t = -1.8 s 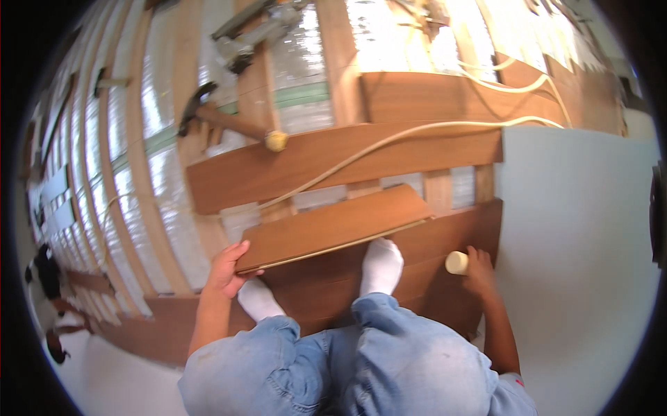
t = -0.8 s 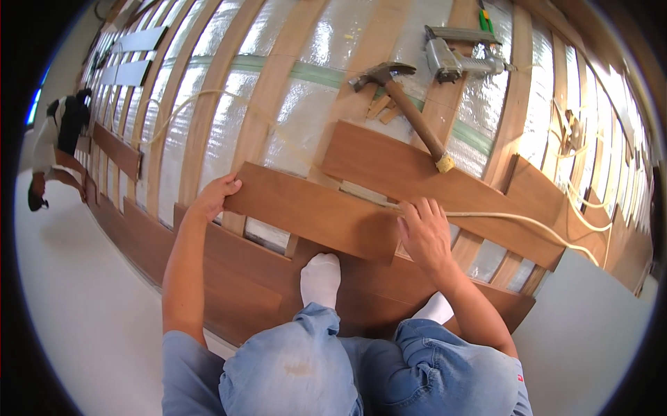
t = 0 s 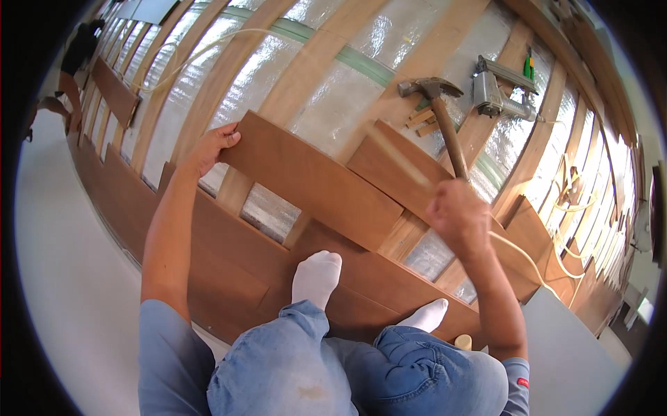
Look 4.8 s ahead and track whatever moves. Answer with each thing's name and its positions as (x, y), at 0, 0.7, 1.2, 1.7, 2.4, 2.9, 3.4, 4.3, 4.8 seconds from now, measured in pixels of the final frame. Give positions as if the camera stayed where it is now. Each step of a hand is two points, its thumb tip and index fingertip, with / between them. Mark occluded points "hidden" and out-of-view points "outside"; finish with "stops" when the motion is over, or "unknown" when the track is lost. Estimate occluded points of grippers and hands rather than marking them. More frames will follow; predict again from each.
short brown floor plank: (311, 179) (285, 155) (273, 146) (267, 144) (273, 147) (276, 145) (279, 150) stops
long pale yellow air hose: (459, 208) (466, 171) stops
left hand: (242, 132)/(247, 125) (217, 104)/(222, 102) (204, 99)/(209, 98) (201, 96)/(199, 92) (205, 100)/(204, 93) (209, 98)/(207, 89) (202, 106)/(200, 98) stops
right hand: (441, 197)/(445, 195) (392, 215)/(402, 221) (340, 188)/(347, 201) (334, 182)/(341, 191) (336, 187)/(341, 195) (337, 187)/(341, 195) (341, 180)/(343, 189) (340, 178)/(348, 180) (339, 165)/(349, 161)

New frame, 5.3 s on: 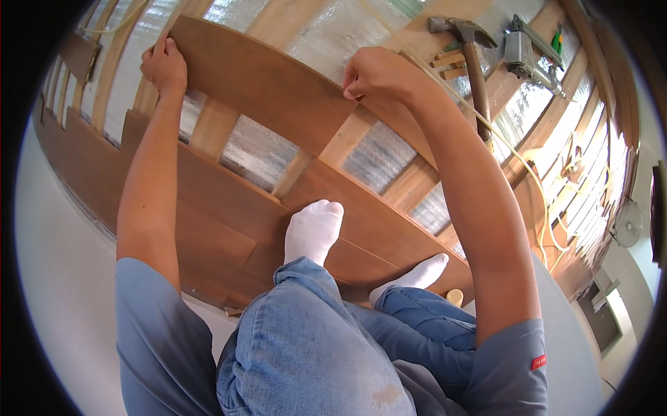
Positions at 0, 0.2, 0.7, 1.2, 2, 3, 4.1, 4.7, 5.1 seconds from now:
short brown floor plank: (265, 81) (265, 82) (262, 81) (265, 80) (278, 98) (237, 111) (272, 89) (281, 78) (276, 79)
claw hammer with brown wooden handle: (477, 77) (477, 77) (477, 77) (477, 77) (477, 77) (477, 77) (477, 77) (488, 78) (489, 18)
left hand: (169, 39)/(167, 29) (169, 38)/(168, 28) (170, 41)/(168, 32) (176, 38)/(174, 28) (185, 47)/(174, 40) (188, 51)/(179, 44) (184, 47)/(177, 37) (194, 32)/(185, 29) (197, 37)/(185, 32)
right hand: (351, 95)/(353, 89) (349, 94)/(353, 89) (349, 93)/(355, 88) (354, 98)/(358, 92) (178, 43)/(177, 31) (178, 50)/(176, 48) outside (473, 62)/(485, 57) (468, 12)/(474, 10)

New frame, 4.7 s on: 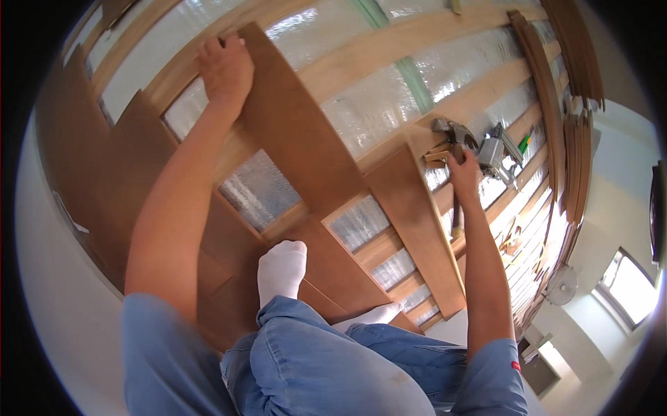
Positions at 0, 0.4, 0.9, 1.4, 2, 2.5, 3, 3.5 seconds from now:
claw hammer with brown wooden handle: (459, 172) (485, 140) (350, 8) outside (248, 0) (236, 26) (239, 39) hidden
left hand: (237, 43)/(230, 34) (238, 50)/(230, 38) (270, 126)/(259, 93) (267, 152)/(263, 116) (252, 155)/(260, 124) (252, 155)/(261, 126) (249, 155)/(260, 129) (247, 151)/(258, 125)
right hand: (450, 155)/(460, 152) (469, 127)/(474, 125) (343, 17)/(347, 7) outside/(236, 1) outside outside outside outside

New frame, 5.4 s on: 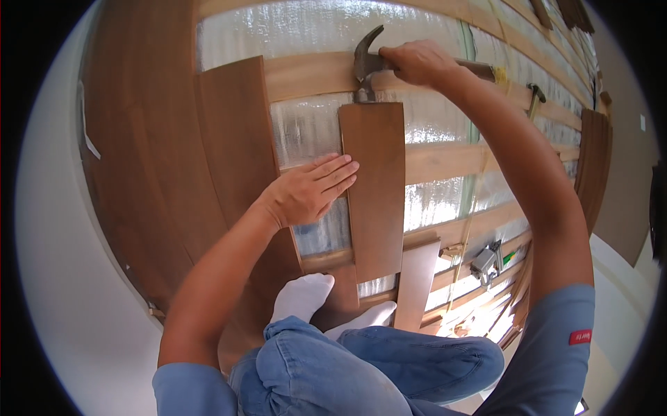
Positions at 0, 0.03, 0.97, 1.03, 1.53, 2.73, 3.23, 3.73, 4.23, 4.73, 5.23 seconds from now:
pale yellow glue bottle: hidden hidden hidden hidden hidden (355, 381) (384, 358) (378, 357) (382, 378) (379, 386) (306, 369)
left hand: (333, 194)/(355, 178) (332, 194)/(354, 178) (315, 190)/(337, 174) (312, 188)/(334, 172) (316, 172)/(334, 152) (416, 190)/(411, 171) (353, 234)/(350, 220) (314, 256)/(309, 247) (315, 250)/(311, 241) (311, 252)/(309, 244) (320, 247)/(321, 239)
right hand: (400, 59)/(392, 55) (400, 61)/(391, 58) (395, 126)/(400, 114) (407, 181)/(411, 170) (412, 375)/(410, 373) (365, 386)/(359, 383) (390, 367)/(390, 359) (384, 364)/(385, 356) (381, 377)/(385, 375) (374, 385)/(381, 385) (312, 380)/(319, 377)

